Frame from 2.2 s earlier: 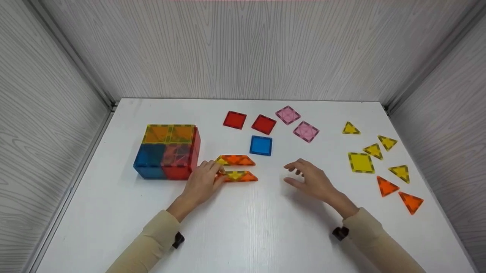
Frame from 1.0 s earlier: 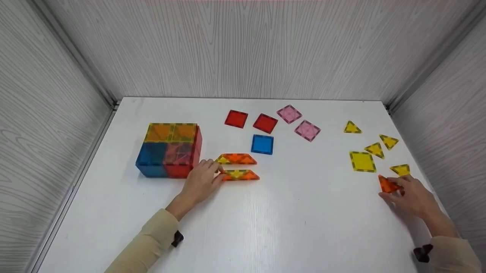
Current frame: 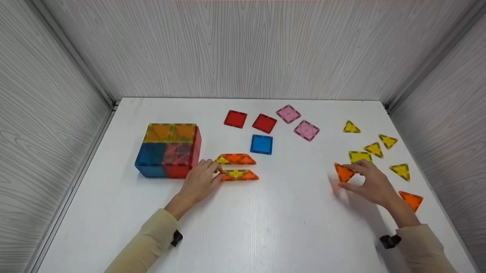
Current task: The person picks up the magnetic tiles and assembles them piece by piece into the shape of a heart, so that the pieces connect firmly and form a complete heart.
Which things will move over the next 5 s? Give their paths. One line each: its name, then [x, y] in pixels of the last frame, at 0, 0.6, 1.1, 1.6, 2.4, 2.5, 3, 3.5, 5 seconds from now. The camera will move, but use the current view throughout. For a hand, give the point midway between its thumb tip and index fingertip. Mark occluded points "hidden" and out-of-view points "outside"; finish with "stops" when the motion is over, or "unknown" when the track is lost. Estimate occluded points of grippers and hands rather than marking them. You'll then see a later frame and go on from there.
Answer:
orange triangle tile: [343, 173] [282, 189] [246, 207] [235, 206] stops
orange triangle tile: [412, 200] [412, 200] [412, 200] [412, 200] [412, 200] [412, 200] [412, 200] [412, 200] [336, 183]
left hand: [220, 171] [220, 171] [219, 171] [218, 170] [216, 184] [219, 189] [235, 201] [238, 203] [239, 202]
right hand: [338, 173] [276, 189] [242, 206] [231, 207] [260, 199] [274, 195] [344, 176] [394, 182] [333, 180]

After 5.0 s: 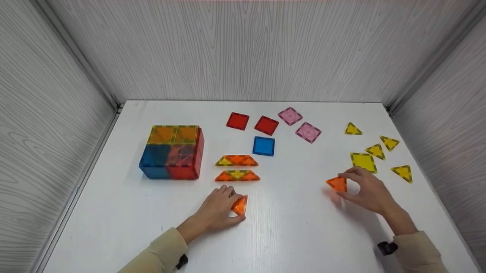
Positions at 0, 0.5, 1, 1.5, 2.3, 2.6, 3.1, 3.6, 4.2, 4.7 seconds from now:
orange triangle tile: [338, 184] [287, 199] [265, 208] [259, 206] stops
right hand: [335, 181] [284, 196] [262, 204] [256, 203] [303, 182] [337, 171] [378, 164] [394, 166] [392, 167] [390, 169]

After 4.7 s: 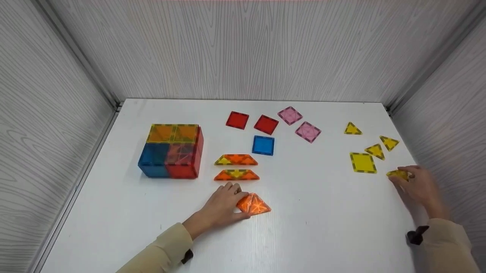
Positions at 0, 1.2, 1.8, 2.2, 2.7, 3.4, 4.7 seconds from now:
orange triangle tile: [245, 203] [244, 203] [244, 203] [244, 203] [245, 203] [245, 202] [228, 193]
orange triangle tile: [258, 206] [257, 205] [258, 206] [258, 205] [258, 205] [258, 205] [240, 192]
yellow triangle tile: [399, 174] [305, 183] [282, 194] [274, 194] [268, 198] [267, 198] [254, 191]
left hand: [248, 202] [247, 201] [247, 202] [247, 202] [248, 201] [248, 201] [224, 191]
right hand: [389, 169] [297, 179] [273, 191] [268, 195] [262, 201] [260, 203] [250, 190]

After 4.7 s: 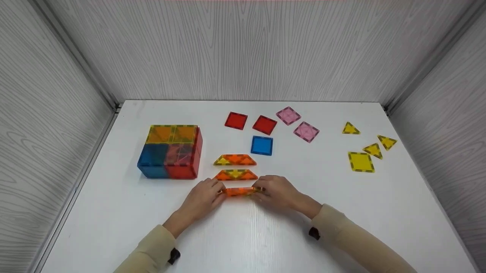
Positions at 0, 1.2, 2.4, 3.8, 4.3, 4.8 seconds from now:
yellow triangle tile: [374, 150] [374, 150] [373, 149] [371, 148] [349, 156] [302, 182]
right hand: [249, 190] [294, 171] [369, 145] [360, 141] [337, 153] [291, 180]

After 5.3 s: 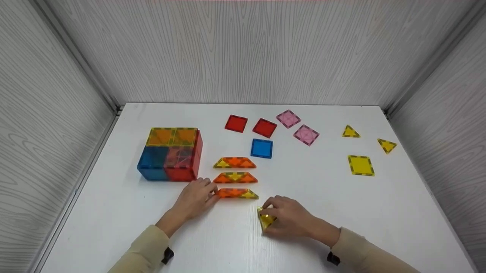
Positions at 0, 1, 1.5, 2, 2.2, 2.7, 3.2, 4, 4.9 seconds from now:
yellow triangle tile: [350, 132] [350, 132] [350, 132] [350, 132] [350, 132] [349, 131] [346, 135] [340, 140] [286, 196]
left hand: [216, 193] [211, 199] [239, 219] [253, 220] stops
right hand: [258, 220] [263, 215] [315, 165] [339, 142] [340, 139] [340, 135] [337, 139] [335, 140] [285, 198]

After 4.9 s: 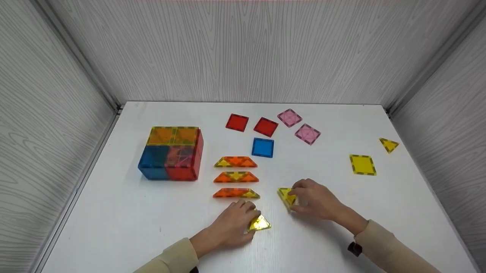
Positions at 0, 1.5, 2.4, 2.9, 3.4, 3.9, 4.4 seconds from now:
yellow triangle tile: [287, 196] [275, 212] stops
yellow triangle tile: [389, 145] [389, 145] [383, 148] [386, 152] [367, 156] [317, 189] [298, 213]
right hand: [286, 197] [350, 154] [376, 147] [380, 150] [362, 156] [314, 188] [293, 213]

